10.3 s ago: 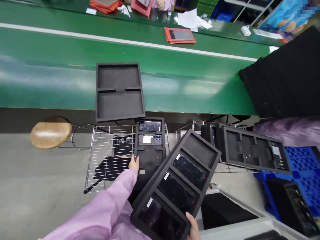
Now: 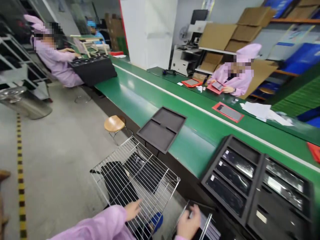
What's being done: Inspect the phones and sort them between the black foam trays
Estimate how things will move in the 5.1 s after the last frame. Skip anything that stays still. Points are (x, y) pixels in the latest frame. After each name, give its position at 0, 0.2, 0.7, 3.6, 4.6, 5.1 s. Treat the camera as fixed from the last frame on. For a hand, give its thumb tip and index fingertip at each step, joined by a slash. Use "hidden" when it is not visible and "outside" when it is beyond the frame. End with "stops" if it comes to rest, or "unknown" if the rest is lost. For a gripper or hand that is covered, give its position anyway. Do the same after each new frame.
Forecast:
black foam tray with labelled phones: (232, 175) (232, 175) (232, 175) (232, 175) (233, 180) (234, 183)
black foam tray with two phones: hidden hidden hidden (247, 238) (290, 225) (292, 228)
left hand: (143, 208)/(146, 199) (102, 163)/(105, 162) (120, 152)/(120, 152) outside/(214, 232) (207, 187)/(204, 177) (205, 188)/(203, 177)
right hand: (187, 212)/(195, 205) (135, 192)/(143, 183) (140, 149)/(146, 148) outside outside outside

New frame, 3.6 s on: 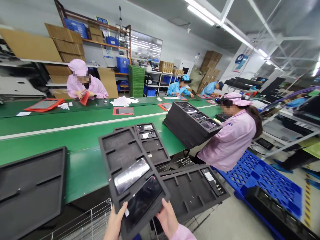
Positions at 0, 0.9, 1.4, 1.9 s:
black foam tray with labelled phones: (125, 129) (127, 150) (128, 150) (131, 150)
black foam tray with two phones: (133, 177) (153, 142) (154, 142) (157, 142)
left hand: (126, 199)/(125, 197) (120, 172)/(115, 169) (120, 175)/(115, 169) (127, 170)/(122, 168)
right hand: (162, 197)/(159, 191) (162, 158)/(161, 160) (160, 155)/(159, 157) (165, 157)/(165, 157)

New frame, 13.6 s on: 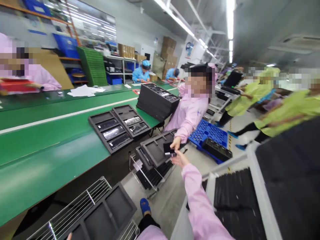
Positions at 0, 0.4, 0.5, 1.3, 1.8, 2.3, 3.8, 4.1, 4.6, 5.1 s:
black phone with white label: (169, 149) (167, 142) (165, 140) (159, 148) (153, 155) (142, 172) (100, 104) (99, 112) (98, 134) (96, 171)
black phone with white label: hidden hidden hidden (157, 153) (152, 162) (138, 177) (100, 112) stops
right hand: (174, 149)/(172, 152) (168, 145)/(167, 149) (168, 145)/(166, 149) (171, 148)/(171, 144) (165, 155)/(163, 150) (145, 167)/(146, 174) (104, 102)/(105, 103) unknown

